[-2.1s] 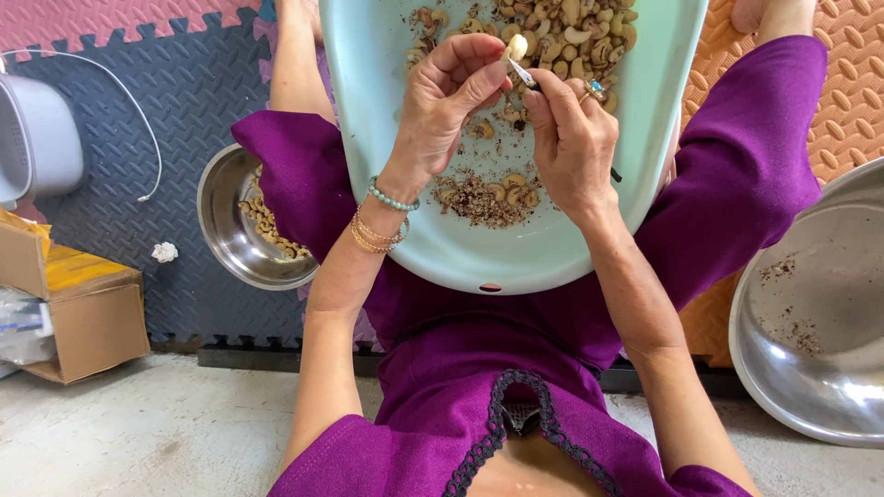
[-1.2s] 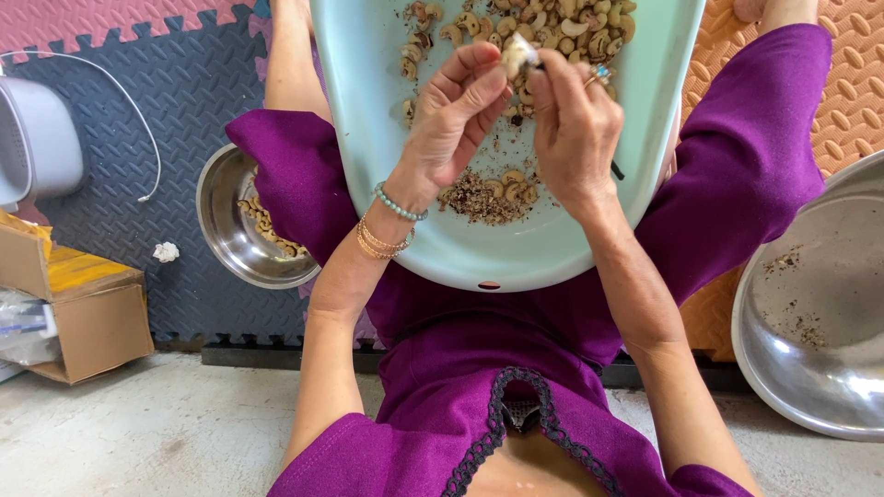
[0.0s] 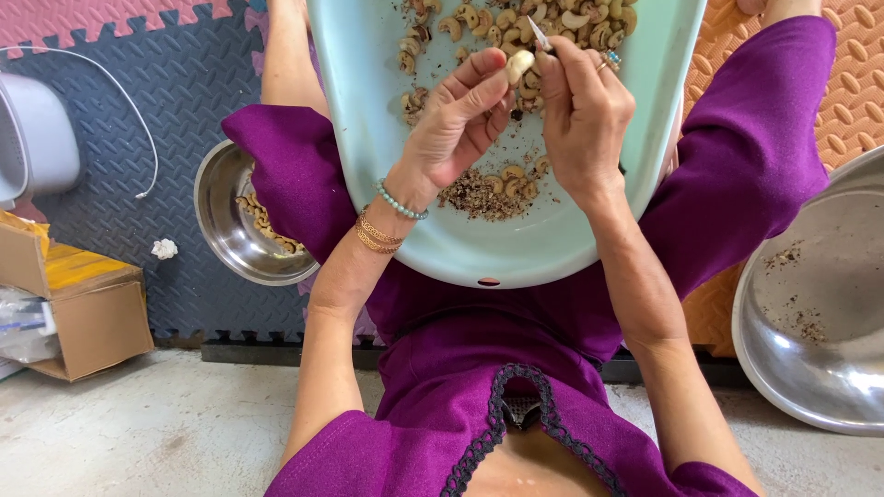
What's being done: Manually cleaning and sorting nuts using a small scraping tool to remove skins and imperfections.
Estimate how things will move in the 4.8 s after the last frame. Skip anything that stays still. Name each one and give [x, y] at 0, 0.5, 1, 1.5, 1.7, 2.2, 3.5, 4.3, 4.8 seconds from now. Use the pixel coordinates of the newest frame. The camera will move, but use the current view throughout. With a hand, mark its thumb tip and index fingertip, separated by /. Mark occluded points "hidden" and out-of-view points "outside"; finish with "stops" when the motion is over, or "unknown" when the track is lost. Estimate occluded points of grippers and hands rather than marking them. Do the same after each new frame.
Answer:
small black-handled scraping knife: [543, 40] [519, 71] [517, 69] [541, 67] [552, 69] [537, 73] [517, 73] stops
pale cashew nut: [519, 65] [505, 46] [506, 47] [513, 63] [514, 62] [504, 64] [500, 54] [498, 52] [504, 63]
left hand: [498, 87]/[501, 59] [480, 68]/[487, 43] [481, 73]/[491, 46] [490, 75]/[500, 48] [499, 83]/[506, 49] [506, 85]/[500, 58] [501, 74]/[494, 51] [493, 75]/[486, 53] [497, 85]/[493, 58]
right hand: [543, 55]/[548, 37] [523, 82]/[525, 62] [524, 75]/[527, 58] [517, 78]/[528, 52] [523, 71]/[534, 52] [519, 81]/[526, 57] [518, 79]/[523, 67] stops

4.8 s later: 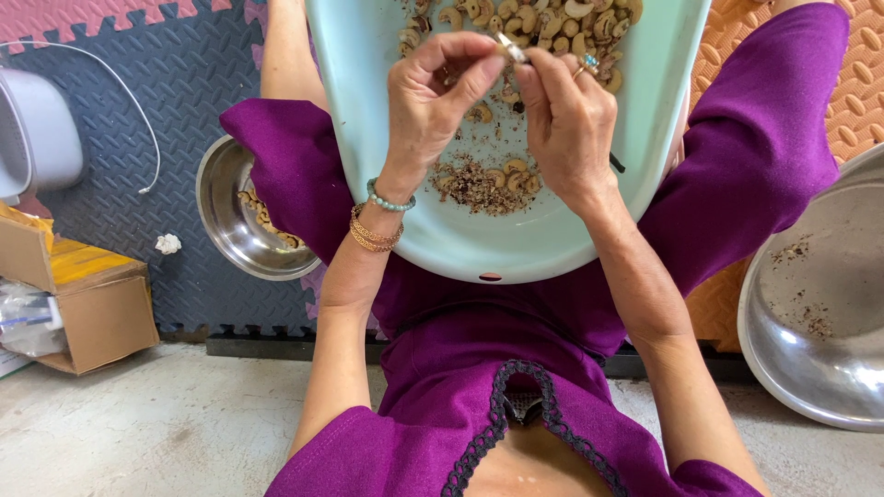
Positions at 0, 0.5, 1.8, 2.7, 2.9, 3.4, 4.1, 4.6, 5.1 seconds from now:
small black-handled scraping knife: [519, 55] [521, 62] [518, 70] [529, 53] [523, 65] [517, 71] [519, 71] [544, 74] [558, 62]
pale cashew nut: [504, 51] [495, 47] [497, 49] [507, 63] [496, 57] [494, 58] [498, 55] [510, 64] [512, 71]
left hand: [497, 75]/[492, 47] [481, 65]/[481, 39] [483, 69]/[480, 38] [493, 84]/[493, 55] [477, 68]/[484, 45] [475, 66]/[481, 46] [483, 67]/[481, 43] [499, 85]/[497, 54] [494, 89]/[499, 50]
right hand: [521, 67]/[525, 53] [521, 72]/[523, 58] [520, 78]/[521, 61] [527, 62]/[531, 46] [522, 74]/[524, 57] [518, 76]/[520, 61] [519, 78]/[520, 63] [507, 76]/[522, 51] [532, 71]/[539, 37]

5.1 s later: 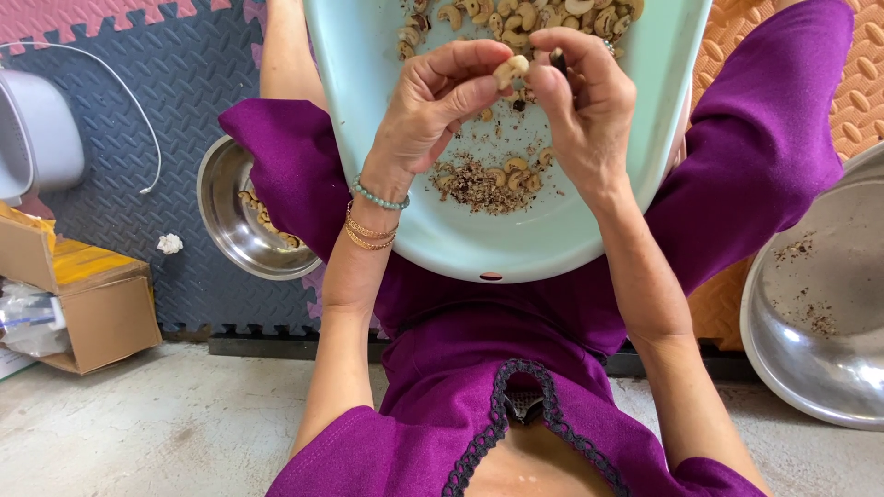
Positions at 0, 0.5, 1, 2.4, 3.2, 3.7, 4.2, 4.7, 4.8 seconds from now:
small black-handled scraping knife: [557, 61] [530, 65] [507, 79] [533, 67] [509, 74] [512, 70] [597, 29] [618, 19] [623, 12]
pale cashew nut: [511, 70] [503, 69] [493, 56] [496, 63] [491, 68] [491, 68] [252, 189] hidden hidden
left hand: [493, 88]/[498, 49] [494, 90]/[497, 53] [485, 81]/[487, 41] [494, 83]/[497, 54] [472, 73]/[482, 40] [474, 72]/[481, 45] [257, 197]/[242, 169] [438, 35]/[442, 31] outside/[512, 7]
right hand: [531, 70]/[538, 36] [529, 74]/[530, 51] [510, 86]/[515, 75] [506, 79]/[525, 50] [509, 82]/[509, 64] [511, 73]/[517, 55] [588, 46]/[579, 28] [609, 38]/[594, 20] [612, 36]/[599, 20]

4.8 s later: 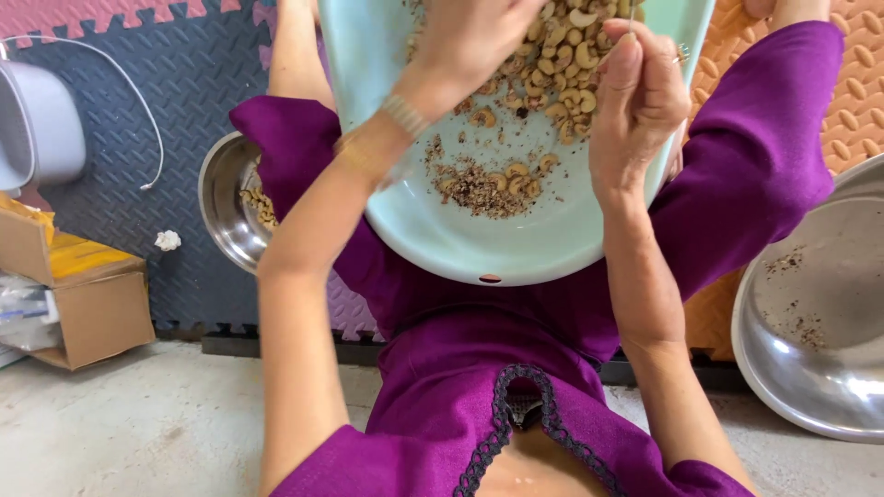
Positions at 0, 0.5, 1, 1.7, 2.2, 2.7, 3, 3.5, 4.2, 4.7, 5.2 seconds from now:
small black-handled scraping knife: [631, 21] [606, 33] [571, 74] [530, 86] [526, 85] [527, 81] [532, 81] [523, 85] [527, 81] [571, 58] [634, 33]
pale cashew nut: hidden outside [533, 58] [512, 57] [514, 62] [512, 58] [515, 58] [513, 63] [513, 61] [506, 62] [218, 190]
left hand: outside/[523, 13] outside [522, 62]/[537, 29] [499, 62]/[511, 27] [501, 68]/[513, 35] [495, 65]/[507, 30] [497, 63]/[511, 30] [496, 67]/[505, 36] [493, 67]/[506, 33] [485, 70]/[506, 30] [223, 203]/[206, 177]
right hand: [620, 44]/[608, 28] [593, 47]/[594, 21] [539, 80]/[547, 56] [526, 90]/[526, 79] [523, 91]/[524, 77] [525, 85]/[531, 65] [530, 85]/[532, 71] [524, 90]/[526, 78] [526, 86]/[528, 73] [567, 70]/[558, 59] [628, 48]/[601, 41]

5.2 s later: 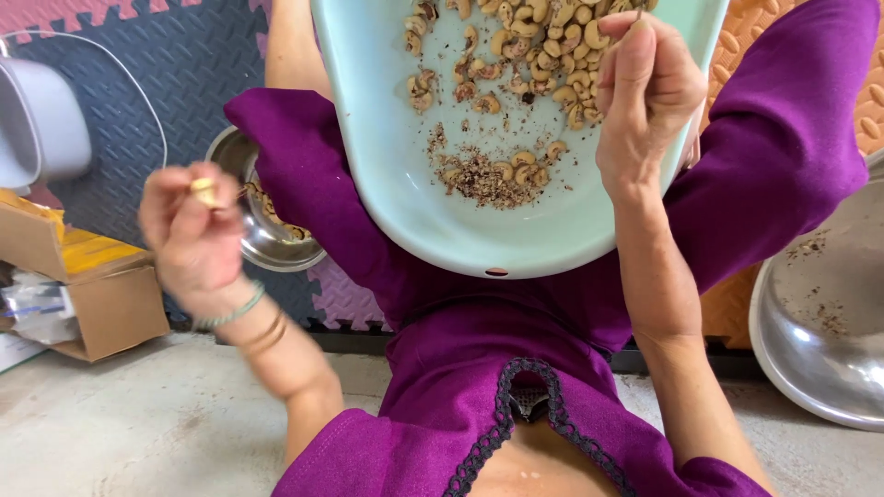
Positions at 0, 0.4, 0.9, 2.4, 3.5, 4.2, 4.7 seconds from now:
small black-handled scraping knife: [639, 15] [640, 12] [636, 13] [544, 47] [517, 63] [519, 59] [540, 49]
pale cashew nut: hidden hidden hidden [531, 23] [508, 41] [505, 44] [518, 31]
left hand: [212, 205]/[193, 180] [370, 84]/[371, 62] [519, 8]/outside [520, 54]/[518, 10] [502, 69]/[499, 33] [494, 72]/[489, 34] [494, 56]/[501, 10]
right hand: [633, 32]/[605, 25] [634, 28]/[606, 21] [630, 26]/[603, 18] [542, 59]/[546, 41] [521, 80]/[523, 66] [523, 72]/[527, 55] [536, 60]/[538, 42]

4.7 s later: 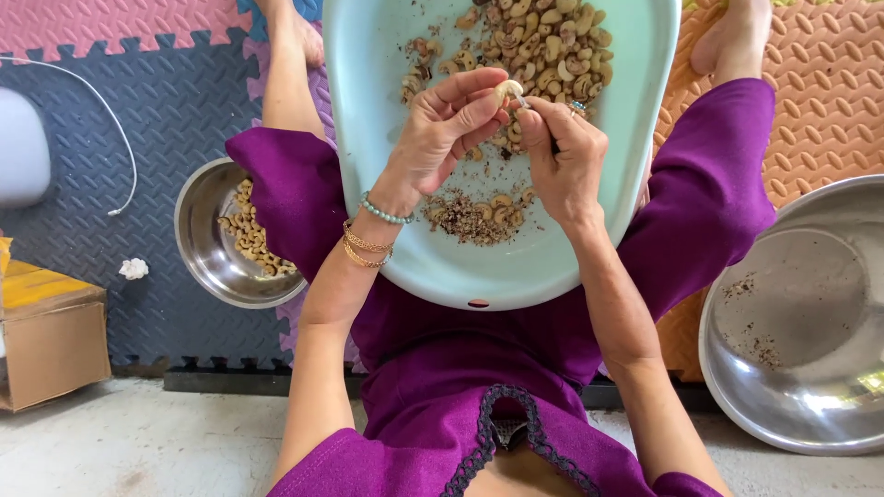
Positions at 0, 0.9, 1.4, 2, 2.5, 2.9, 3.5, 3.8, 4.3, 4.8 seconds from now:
small black-handled scraping knife: [525, 105] [513, 115] [542, 109] [518, 111] [517, 110] [517, 108] [515, 110] [516, 106] [529, 97] [522, 100]
right hand: [522, 113]/[523, 99] [514, 123]/[516, 110] [529, 116]/[532, 94] [523, 122]/[520, 100] [521, 119]/[520, 100] [523, 114]/[524, 96] [517, 119]/[518, 100] [519, 116]/[521, 97] [529, 106]/[535, 86] [524, 113]/[525, 92]

